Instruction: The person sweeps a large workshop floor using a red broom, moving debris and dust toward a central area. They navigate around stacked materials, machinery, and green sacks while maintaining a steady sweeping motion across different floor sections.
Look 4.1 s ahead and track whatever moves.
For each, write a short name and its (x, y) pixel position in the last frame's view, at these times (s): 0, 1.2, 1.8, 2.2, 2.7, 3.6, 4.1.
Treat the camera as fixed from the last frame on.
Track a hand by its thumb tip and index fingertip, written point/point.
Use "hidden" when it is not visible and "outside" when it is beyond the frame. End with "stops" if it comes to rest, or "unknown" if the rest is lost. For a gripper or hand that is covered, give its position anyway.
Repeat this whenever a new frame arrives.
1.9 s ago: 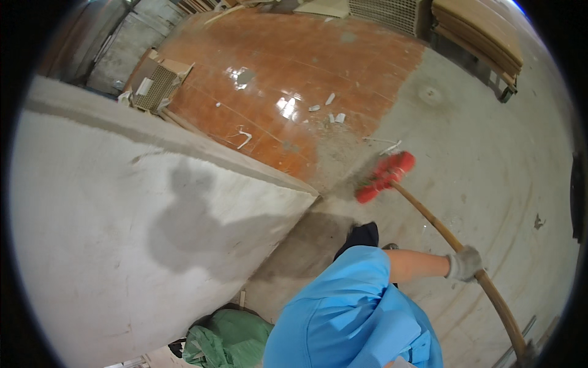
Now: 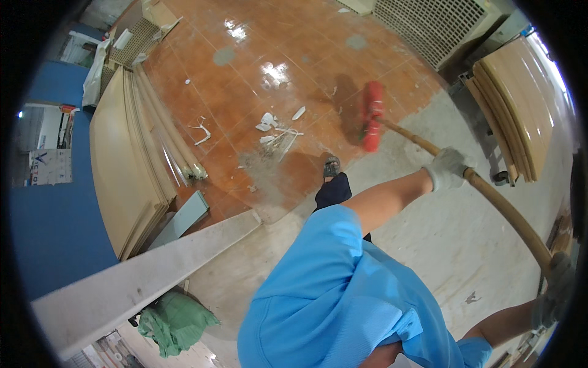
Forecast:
red broom with wooden handle: (421, 143) (452, 14) outside outside outside outside outside
left hand: (460, 176)/(467, 169) (478, 59)/(477, 56) (409, 30)/(404, 29) outside outside outside outside

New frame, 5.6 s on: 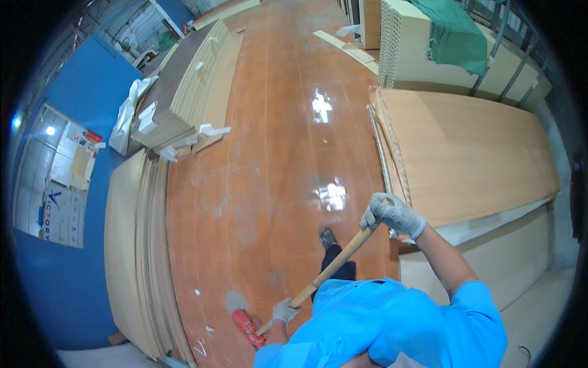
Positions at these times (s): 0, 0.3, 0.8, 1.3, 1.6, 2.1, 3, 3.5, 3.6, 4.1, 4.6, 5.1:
red broom with wooden handle: (301, 296) (281, 214) (295, 75) (330, 12) (325, 12) (306, 16) (292, 4) (294, 4) (293, 3) outside outside outside
left hand: (301, 308)/(294, 305) (289, 240)/(281, 238) (324, 107)/(321, 105) (359, 34)/(358, 33) (352, 29)/(349, 30) (330, 22)/(327, 22) (310, 11)/(309, 12) (296, 21)/(293, 23) (295, 19)/(292, 21) (295, 1)/(294, 2) outside outside
right hand: (374, 203)/(374, 214) (379, 114)/(380, 127) (416, 22)/(419, 33) outside outside outside outside outside outside outside outside outside

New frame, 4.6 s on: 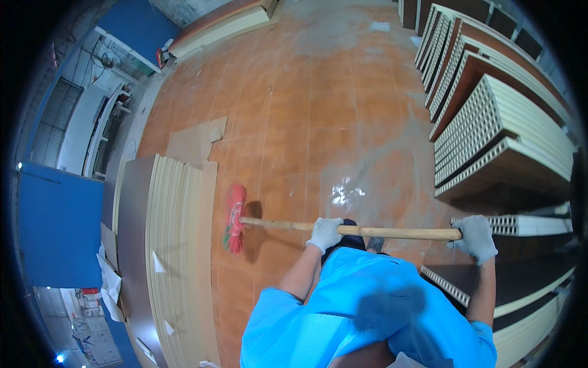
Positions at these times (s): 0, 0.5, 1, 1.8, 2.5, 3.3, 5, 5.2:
red broom with wooden handle: (303, 226) (313, 99) (351, 36) outside outside outside outside outside
long white plastic strip: (416, 41) (416, 41) (416, 41) (416, 41) outside (278, 106) stops
left hand: (340, 233)/(340, 228) (348, 117)/(344, 116) (379, 56)/(375, 55) outside outside outside outside outside
right hand: (451, 247)/(458, 236) (436, 93)/(439, 87) (438, 39)/(440, 37) outside outside outside outside outside

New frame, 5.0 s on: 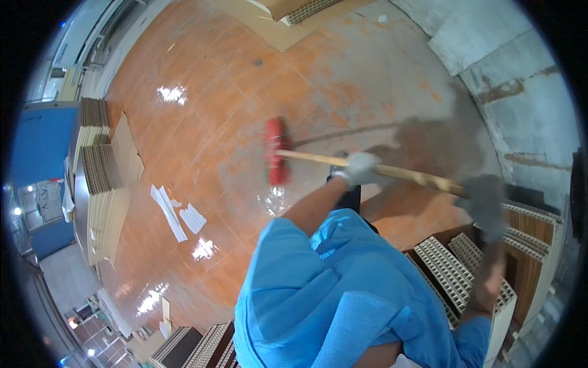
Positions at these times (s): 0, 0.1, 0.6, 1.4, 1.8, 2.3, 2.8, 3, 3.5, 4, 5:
red broom with wooden handle: (333, 161) (301, 138) outside outside (214, 32) outside (171, 30) (161, 30) outside outside (138, 7)
left hand: (393, 182)/(386, 176) (352, 148)/(347, 144) (464, 25)/(461, 21) outside (251, 15)/(248, 16) outside (202, 17)/(201, 18) (189, 15)/(189, 16) outside outside outside
right hand: (469, 212)/(476, 200) (425, 153)/(429, 144) unknown

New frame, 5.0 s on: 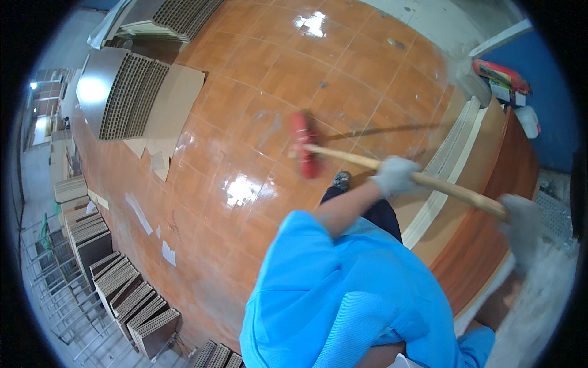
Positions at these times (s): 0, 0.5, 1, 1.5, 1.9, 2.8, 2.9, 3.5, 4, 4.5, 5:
red broom with wooden handle: (362, 161) (447, 113) (501, 76) (413, 46) outside hidden outside hidden hidden hidden hidden
left hand: (414, 184)/(410, 178) (500, 154)/(497, 146) (516, 110)/(512, 103) (437, 72)/(429, 69) (486, 30)/(485, 27) (478, 2)/(475, 1) outside unknown
right hand: (495, 222)/(501, 208) (563, 194)/(569, 180) (558, 120)/(558, 117) (490, 70)/(492, 65) unknown

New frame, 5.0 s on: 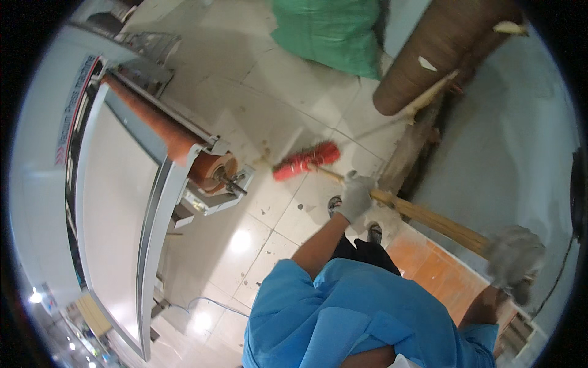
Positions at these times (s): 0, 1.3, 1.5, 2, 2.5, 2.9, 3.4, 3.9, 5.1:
red broom with wooden handle: (340, 178) (333, 362) outside outside outside outside outside outside outside
left hand: (373, 191)/(372, 184) (350, 314)/(347, 315) (342, 326)/(337, 328) (263, 354)/(257, 355) outside outside outside outside outside
right hand: (511, 299)/(506, 283) outside/(355, 363) outside outside outside outside outside outside outside

